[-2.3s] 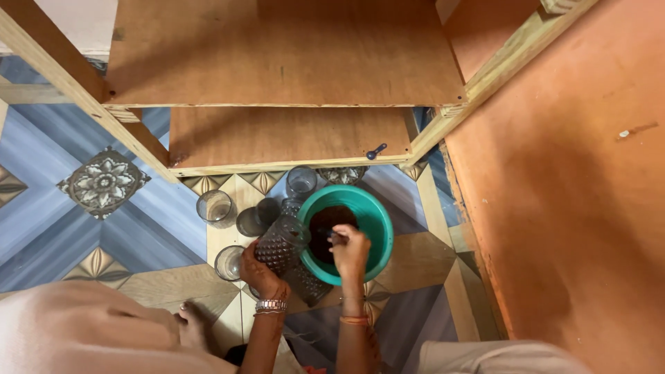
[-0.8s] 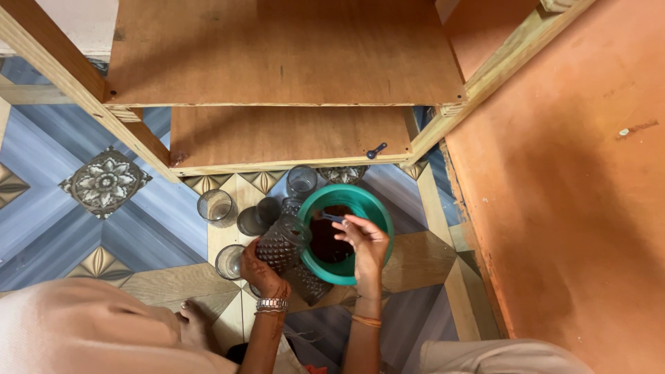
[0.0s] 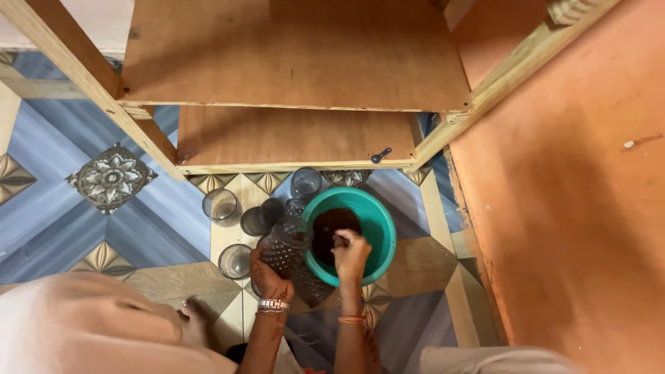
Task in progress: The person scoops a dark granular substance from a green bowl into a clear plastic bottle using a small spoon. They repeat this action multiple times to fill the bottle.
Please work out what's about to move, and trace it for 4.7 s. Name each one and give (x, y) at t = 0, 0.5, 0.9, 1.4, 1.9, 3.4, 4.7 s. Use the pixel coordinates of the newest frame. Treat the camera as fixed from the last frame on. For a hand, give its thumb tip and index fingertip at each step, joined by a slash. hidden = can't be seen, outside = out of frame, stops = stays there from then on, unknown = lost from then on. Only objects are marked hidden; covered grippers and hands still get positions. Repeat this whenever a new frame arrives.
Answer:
clear textured bottle: (286, 245) (284, 245) (279, 243) (283, 245) (271, 248) (278, 249) (326, 240)
small dark spoon: (330, 235) (325, 236) (328, 225) (311, 231) (335, 234) (336, 229) (377, 198)
left hand: (256, 251)/(264, 243) (259, 249)/(270, 241) (250, 250)/(260, 240) (254, 247)/(263, 239) (243, 245)/(261, 230) (251, 241)/(260, 240) (309, 226)/(318, 228)
right hand: (338, 236)/(337, 231) (330, 237)/(329, 231) (345, 230)/(346, 224) (329, 233)/(329, 227) (343, 233)/(345, 228) (350, 230)/(349, 225) (378, 199)/(373, 195)

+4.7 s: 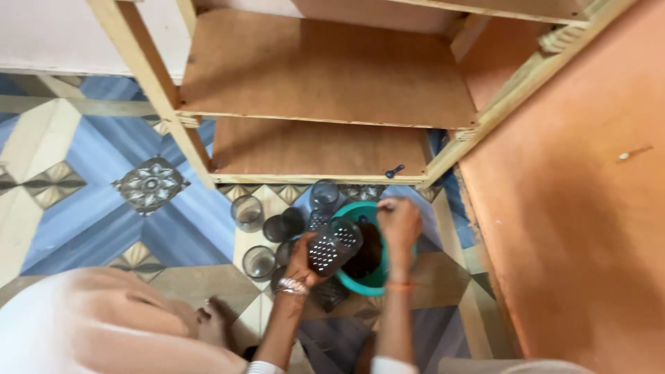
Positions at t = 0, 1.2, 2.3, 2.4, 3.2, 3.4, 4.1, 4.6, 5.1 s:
clear textured bottle: (334, 247) (321, 212) (291, 231) (296, 229) (311, 222) (313, 224) stops
small dark spoon: (384, 208) hidden (357, 200) (360, 199) (355, 206) (348, 208) (359, 216) (350, 217) (337, 208)
green plastic bowl: (369, 248) (371, 233) (361, 217) stops
left hand: (318, 233)/(327, 235) (296, 210)/(313, 200) (266, 225)/(286, 214) (269, 225)/(287, 216) (288, 221)/(302, 213) (291, 222)/(304, 215) (293, 224)/(301, 218) (295, 222)/(307, 218) (295, 222)/(309, 218)
right hand: (385, 209)/(380, 205) (420, 227)/(413, 221) (363, 195)/(356, 192) (364, 195)/(357, 192) (356, 211)/(353, 209) (348, 209)/(345, 210) (367, 214)/(365, 212) (354, 215)/(352, 212) (344, 203)/(341, 203)

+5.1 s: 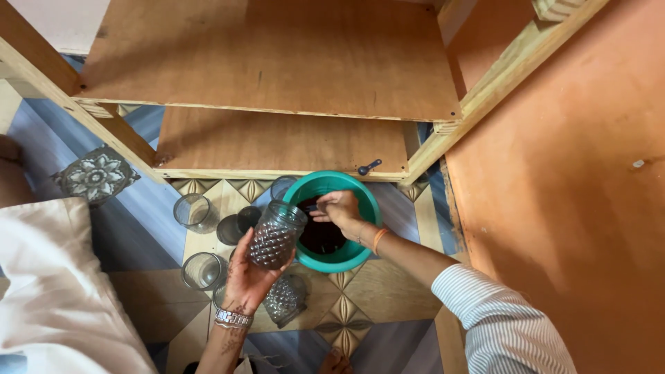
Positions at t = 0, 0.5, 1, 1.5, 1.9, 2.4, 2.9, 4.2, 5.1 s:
clear textured bottle: (275, 236) (269, 231) (284, 237) (267, 238) (261, 266) (265, 269) (262, 260) (270, 256) (267, 255)
small dark spoon: (312, 209) (322, 201) (318, 226) (341, 213) (337, 223) (338, 227) hidden hidden hidden
left hand: (249, 231)/(270, 225) (243, 227)/(263, 222) (258, 231)/(270, 226) (241, 235)/(269, 228) (249, 238)/(293, 238) (259, 244)/(305, 243) (251, 242)/(296, 242) (245, 243)/(286, 241) (245, 240)/(283, 239)
right hand: (320, 204)/(317, 204) (339, 199)/(335, 196) (332, 225)/(327, 218) (354, 212)/(351, 206) (350, 220)/(348, 215) (341, 224)/(339, 218) (360, 227)/(350, 223) (338, 222)/(311, 202) (346, 219)/(341, 217)

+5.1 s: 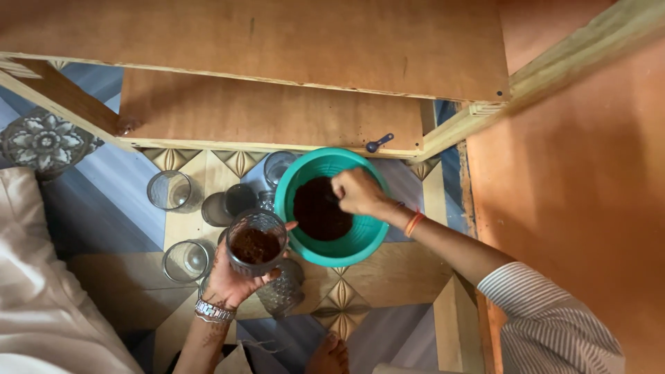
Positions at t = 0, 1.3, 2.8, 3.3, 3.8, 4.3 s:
clear textured bottle: (256, 243) (251, 230) (262, 233) stops
small dark spoon: hidden (332, 193) (313, 214) (329, 204) (326, 200) (320, 199)
left hand: (229, 225)/(275, 223) (217, 219)/(247, 211) (224, 224)/(243, 218) (228, 224)/(248, 218) (228, 226)/(245, 219) (220, 224)/(243, 220)
right hand: (347, 200)/(341, 197) (349, 199)/(364, 193) (333, 226)/(352, 238) (338, 209)/(347, 206) (330, 202)/(338, 199) (316, 197)/(326, 193)

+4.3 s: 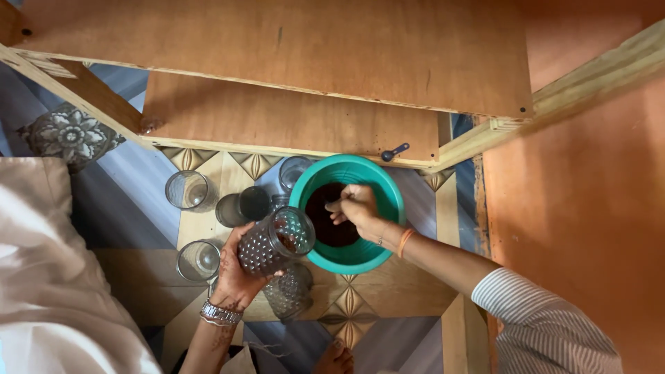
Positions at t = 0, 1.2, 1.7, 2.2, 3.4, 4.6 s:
small dark spoon: (334, 206) (358, 210) (351, 211) (351, 211) (334, 208) (368, 214)
left hand: (235, 226)/(257, 223) (248, 228)/(266, 223) (256, 232)/(266, 220) (249, 229)/(268, 227) (248, 225)/(274, 225) (254, 225)/(277, 225)
right hand: (329, 204)/(340, 201) (369, 218)/(382, 217) (362, 225)/(380, 233) (360, 222)/(373, 228) (330, 205)/(340, 204) (383, 221)/(398, 221)

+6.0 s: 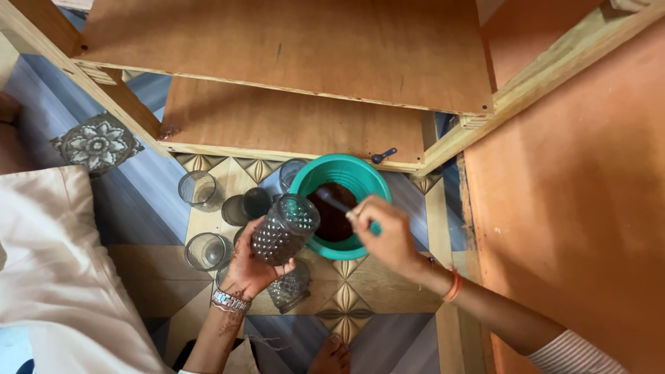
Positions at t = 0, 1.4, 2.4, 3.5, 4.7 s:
small dark spoon: (335, 203) (335, 202) (342, 223) hidden (326, 219)
right hand: (351, 220)/(365, 229) (356, 219)/(335, 212) (344, 225)/(347, 219) (351, 226)/(350, 223) (333, 219)/(341, 216)

